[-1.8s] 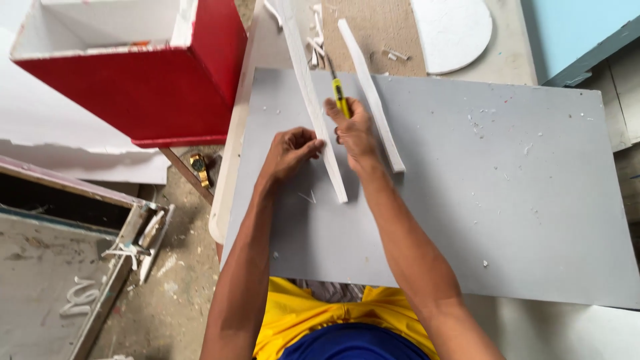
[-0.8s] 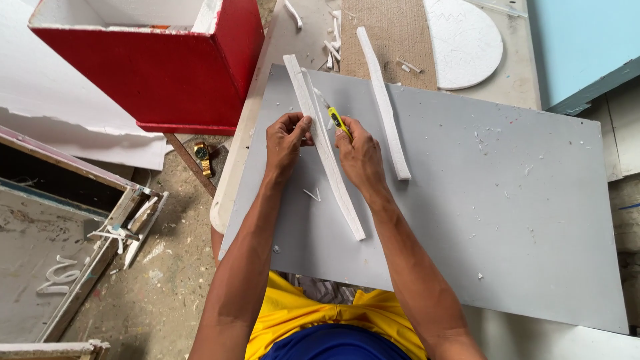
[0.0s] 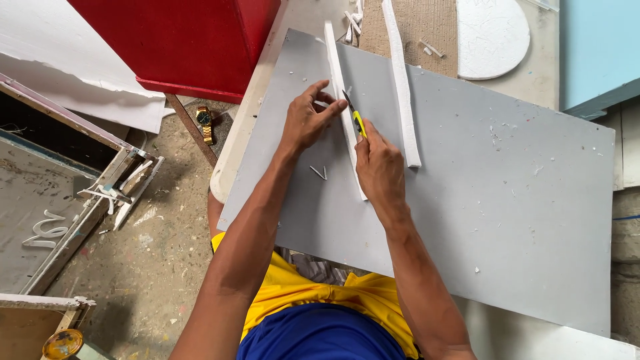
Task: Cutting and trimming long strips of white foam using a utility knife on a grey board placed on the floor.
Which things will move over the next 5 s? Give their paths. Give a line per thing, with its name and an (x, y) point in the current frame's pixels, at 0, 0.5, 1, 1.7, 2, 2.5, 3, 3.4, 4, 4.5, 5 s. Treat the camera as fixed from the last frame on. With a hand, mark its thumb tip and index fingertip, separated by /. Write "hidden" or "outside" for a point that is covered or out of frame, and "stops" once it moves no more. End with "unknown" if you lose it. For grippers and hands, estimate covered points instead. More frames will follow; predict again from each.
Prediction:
long white foam strip: (343, 112) (351, 99) (348, 84) (342, 79) (343, 80) (343, 85) (341, 83) (337, 80) (341, 69) stops
yellow utility knife: (358, 121) (387, 118) (366, 101) (358, 94) (358, 106) (356, 103) (356, 116) (357, 127) (359, 111) (359, 117) (360, 127)
left hand: (347, 102)/(327, 84) (356, 114)/(345, 119) (349, 100)/(349, 97) (347, 98)/(345, 96) (347, 98)/(345, 94) (347, 96)/(345, 92) (345, 94)/(342, 91) (342, 91)/(336, 80) (350, 101)/(346, 100) stops
right hand: (363, 137)/(365, 121) (385, 131)/(385, 125) (358, 110)/(358, 119) (359, 110)/(364, 98) (361, 119)/(364, 107) (364, 116)/(361, 105) (365, 127)/(363, 118) (367, 139)/(365, 128) (363, 124)/(364, 111) (366, 126)/(365, 116) (368, 138)/(366, 127)

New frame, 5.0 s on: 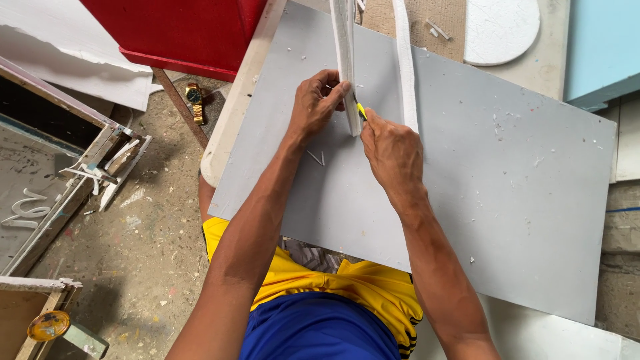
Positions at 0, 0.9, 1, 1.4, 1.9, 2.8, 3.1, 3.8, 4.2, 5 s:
long white foam strip: (343, 48) (340, 49) (338, 47) (339, 33) (334, 19) (270, 3) (294, 54) (369, 143) (345, 66) (417, 10)
yellow utility knife: (361, 111) (360, 123) (359, 132) (361, 133) (361, 140) (381, 92) (435, 74) (472, 66) (374, 90) (413, 84)
long white foam strip: (406, 66) (406, 66) (406, 66) (406, 66) (406, 66) (406, 66) (404, 36) (402, 51) stops
left hand: (348, 82)/(346, 82) (344, 75)/(344, 70) (343, 74)/(341, 70) (346, 74)/(342, 77) (343, 67)/(341, 67) (334, 67)/(321, 47) (338, 63)/(338, 50) (384, 142)/(375, 143) (351, 56)/(352, 65) (385, 100)/(379, 104)
right hand: (369, 124)/(367, 111) (363, 137)/(366, 124) (364, 146)/(366, 133) (367, 145)/(367, 132) (366, 156)/(366, 142) (361, 102)/(366, 97) (414, 75)/(417, 68) (451, 67)/(461, 52) (357, 98)/(360, 79) (387, 93)/(402, 69)

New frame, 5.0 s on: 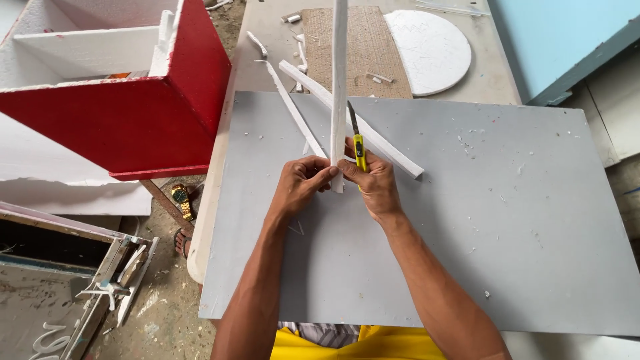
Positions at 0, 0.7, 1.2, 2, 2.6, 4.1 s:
long white foam strip: (339, 90) (294, 115) (271, 135) (280, 114) (273, 107) (155, 35)
yellow utility knife: (359, 148) (346, 163) (322, 178) (334, 164) (351, 151) (333, 158)
left hand: (338, 170)/(336, 172) (284, 131)/(305, 128) (177, 27)/(204, 17) (289, 138)/(301, 128) (290, 146)/(291, 132) (181, 86)/(172, 76)
right hand: (338, 163)/(346, 137) (331, 183)/(327, 157) (324, 200)/(317, 204) (321, 183)/(316, 163) (332, 164)/(333, 164) (321, 171)/(320, 163)

